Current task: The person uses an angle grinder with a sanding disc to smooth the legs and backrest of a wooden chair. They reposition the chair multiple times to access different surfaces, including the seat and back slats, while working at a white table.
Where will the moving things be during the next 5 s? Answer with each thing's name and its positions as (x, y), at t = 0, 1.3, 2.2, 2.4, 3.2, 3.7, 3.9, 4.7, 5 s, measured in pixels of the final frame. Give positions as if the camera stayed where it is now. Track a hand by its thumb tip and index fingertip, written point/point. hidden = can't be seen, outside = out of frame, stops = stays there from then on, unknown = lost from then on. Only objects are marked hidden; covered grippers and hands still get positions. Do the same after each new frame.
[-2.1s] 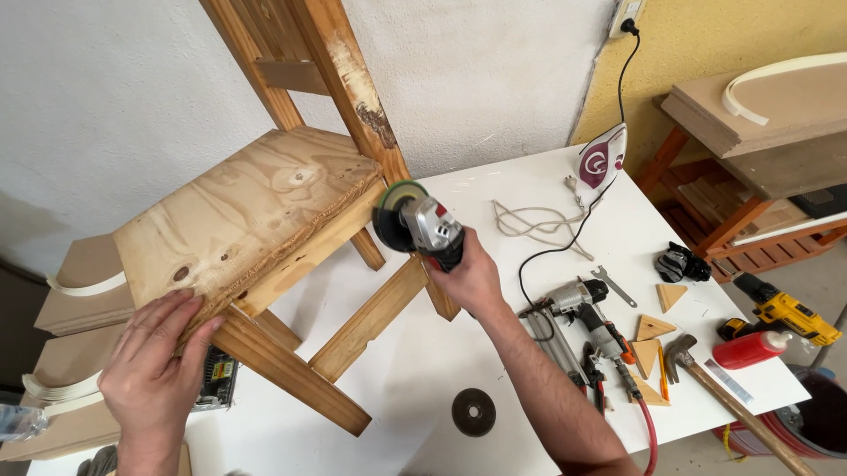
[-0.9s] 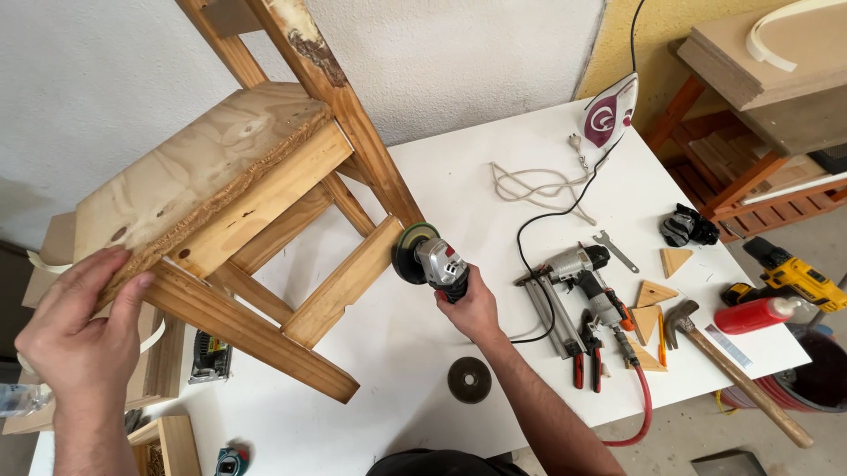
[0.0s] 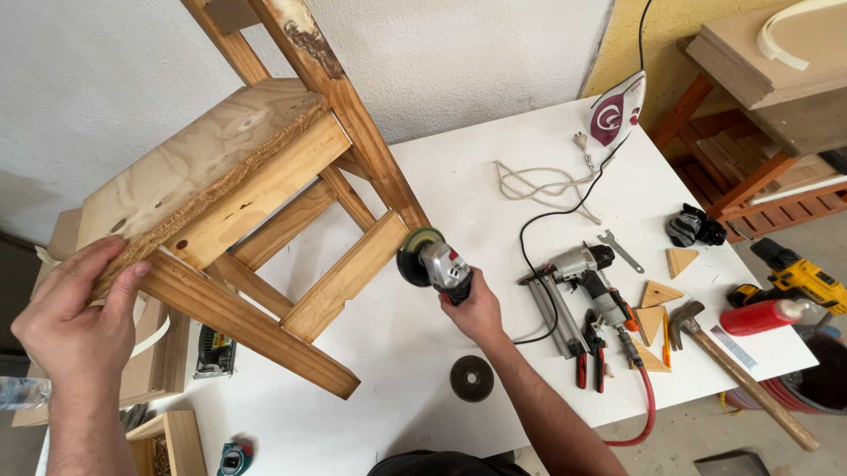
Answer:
wooden chair: (245, 178) (242, 179) (225, 162) (224, 162) (212, 161) (223, 159) (221, 160) (221, 160) (232, 160)
angle grinder with sanding disc: (441, 266) (440, 261) (398, 171) (446, 264) (364, 135) (448, 271) (429, 249) (465, 289) (445, 316)
left hand: (145, 256)/(117, 243) (130, 255)/(106, 241) (101, 221)/(85, 219) (99, 212)/(82, 212) (105, 216)/(88, 215) (102, 211)/(83, 210) (100, 213)/(82, 212) (95, 211)/(79, 210) (87, 209)/(87, 202)
right hand: (442, 296)/(464, 272) (447, 288)/(463, 260) (413, 213)/(430, 186) (455, 288)/(468, 263) (385, 177)/(402, 145) (461, 297)/(471, 268) (444, 278)/(455, 250) (475, 311)/(483, 285) (460, 344)/(466, 310)

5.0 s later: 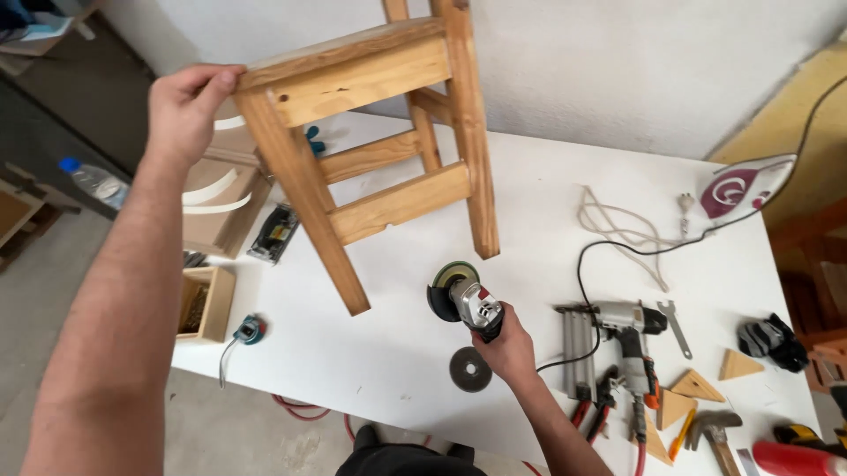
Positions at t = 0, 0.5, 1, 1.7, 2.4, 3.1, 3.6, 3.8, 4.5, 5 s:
wooden chair: (357, 82) (332, 79) (311, 80) (302, 81) (301, 79) (299, 78) (304, 80) (305, 78) (314, 77) (324, 79)
angle grinder with sanding disc: (472, 303) (378, 290) (372, 281) (317, 167) (309, 162) (311, 174) (316, 180) (350, 252) (333, 223) (379, 293)
left hand: (237, 74)/(239, 70) (221, 68)/(239, 63) (216, 73)/(236, 66) (191, 59)/(234, 75) (194, 59)/(238, 76) (191, 61)/(235, 74) (190, 60)/(234, 74) (188, 57)/(232, 70) stops
right hand: (475, 334)/(494, 307) (383, 324)/(405, 294) (373, 311)/(397, 282) (323, 216)/(351, 175) (313, 208)/(341, 169) (320, 217)/(346, 176) (324, 226)/(351, 184) (353, 287)/(379, 252) (342, 261)/(364, 228) (386, 327)/(403, 294)

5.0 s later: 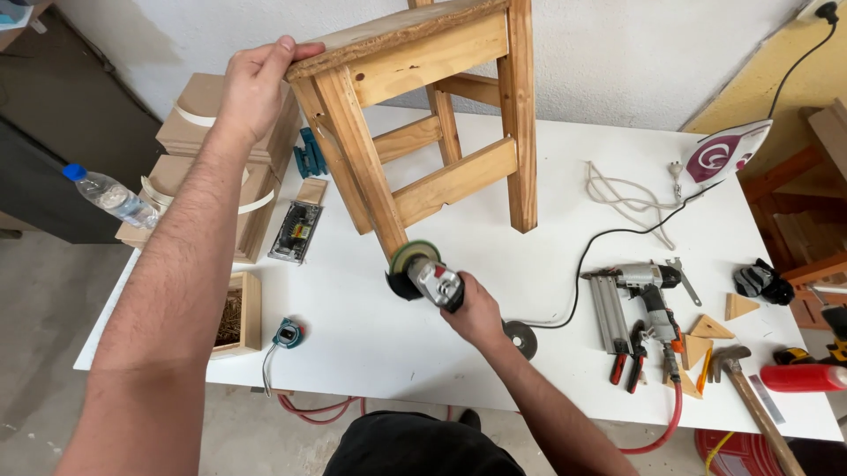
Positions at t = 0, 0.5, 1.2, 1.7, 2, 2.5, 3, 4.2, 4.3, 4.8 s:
wooden chair: (421, 63) (418, 58) (422, 76) (469, 118) (523, 118) (560, 136) (588, 126) (570, 58) stops
angle grinder with sanding disc: (433, 279) (430, 313) (505, 267) (668, 350) (695, 369) (718, 379) (685, 386) (617, 234) (614, 234) (608, 225)
left hand: (290, 38)/(320, 49) (285, 34)/(316, 45) (351, 135)/(353, 91) (490, 231)/(483, 200) (582, 226)/(572, 201) (476, 202)/(511, 171) (504, 179)/(552, 166) (588, 75)/(569, 50) stops
right hand: (445, 312)/(458, 278) (448, 334)/(454, 306) (494, 304)/(527, 270) (626, 359)/(684, 366) (653, 378)/(707, 381) (689, 398)/(725, 392) (658, 408)/(707, 391) (604, 270)/(651, 248) (601, 269)/(646, 247) (595, 262)/(638, 239)

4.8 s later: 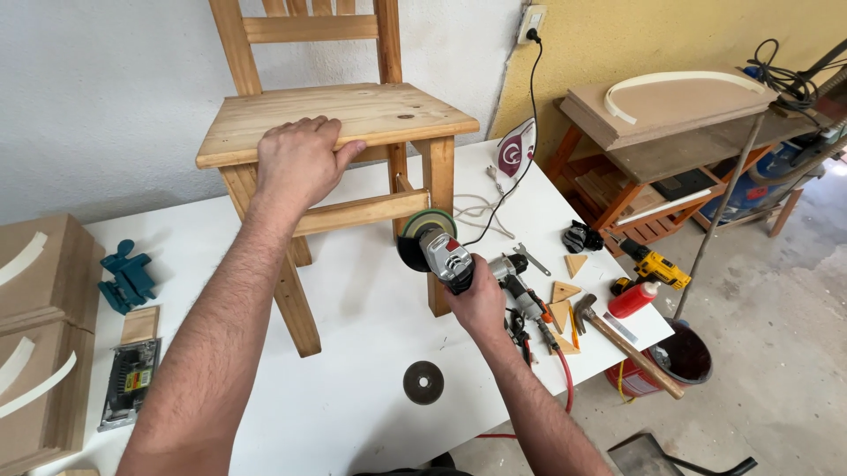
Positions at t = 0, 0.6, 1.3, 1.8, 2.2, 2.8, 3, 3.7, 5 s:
angle grinder with sanding disc: (443, 254) (445, 245) (445, 244) (450, 246) (447, 247) (450, 245) (447, 245) (448, 232) (448, 209)
right hand: (447, 290)/(471, 257) (446, 283)/(472, 249) (445, 282)/(471, 249) (449, 283)/(476, 251) (448, 282)/(473, 250) (450, 282)/(476, 249) (449, 281)/(473, 250) (451, 271)/(476, 240) (452, 245)/(476, 213)

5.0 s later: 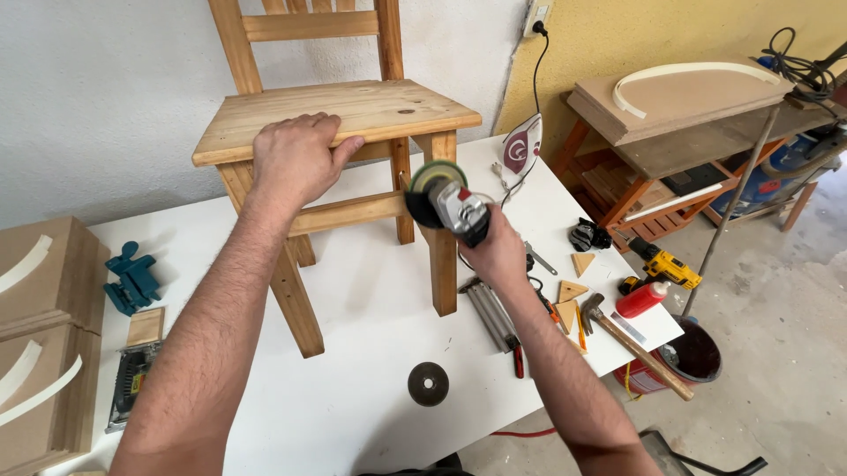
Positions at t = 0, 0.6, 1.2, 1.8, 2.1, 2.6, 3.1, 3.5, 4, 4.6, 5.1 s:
wooden chair: (335, 124) (331, 120) (329, 113) (328, 118) (326, 116) (327, 115) (335, 129) (315, 136) (312, 137) (311, 134) (315, 130)
angle grinder with sanding disc: (454, 208) (453, 304) (449, 259) (457, 184) (458, 220) (461, 347) (350, 344) (311, 298) (286, 229) (277, 230) (330, 378)
left hand: (356, 138)/(335, 121) (353, 129)/(332, 114) (347, 122)/(329, 108) (349, 119)/(326, 114) (349, 116)/(327, 111) (349, 110)/(327, 100) (310, 141)/(321, 126) (288, 148)/(314, 133) (284, 149)/(313, 140) (277, 134)/(306, 130) (287, 163)/(308, 124)
right hand: (457, 245)/(482, 212) (465, 332)/(480, 298) (462, 294)/(478, 258) (468, 221)/(485, 188) (469, 254)/(485, 221) (477, 370)/(484, 339) (371, 368)/(376, 333) (331, 331)/(338, 298) (307, 274)/(320, 228) (302, 272)/(308, 234) (348, 398)/(350, 368)

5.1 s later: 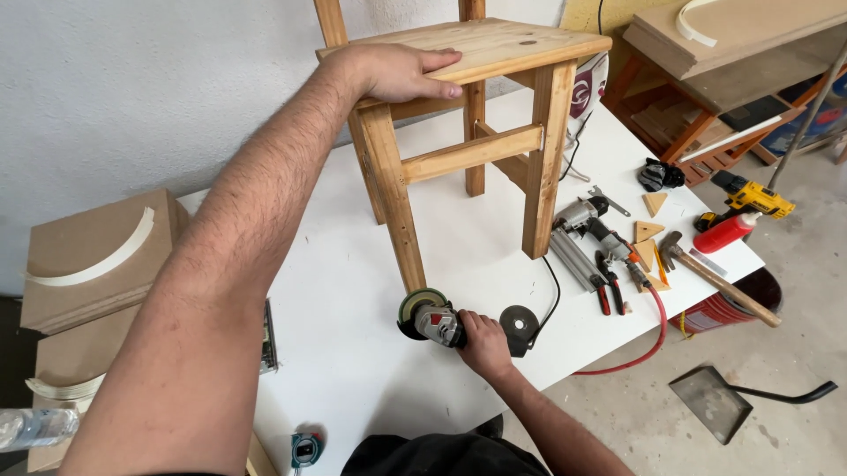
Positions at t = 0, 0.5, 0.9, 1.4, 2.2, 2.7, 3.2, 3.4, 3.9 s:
wooden chair: (453, 66) (457, 69) (464, 62) (471, 114) (495, 148) (453, 163) (438, 174) (447, 192) (442, 216)
angle grinder with sanding disc: (441, 324) (430, 267) (465, 335) (696, 283) (793, 271) (769, 316) (749, 271) (733, 270) (723, 294)
left hand: (463, 94)/(459, 57) (451, 109)/(459, 54) (437, 101)/(464, 50) (445, 202)/(484, 148) (429, 122)/(397, 109) (336, 8)/(325, 20) (260, 178)/(228, 186) (307, 268)/(251, 277) (328, 253)/(273, 262)
right hand: (459, 342)/(460, 313) (448, 287)/(454, 260) (483, 350)/(486, 326) (658, 300)/(705, 292) (745, 282)/(782, 277) (725, 318)/(768, 320) (718, 291)/(751, 275) (713, 296)/(736, 274) (704, 317)/(720, 292)

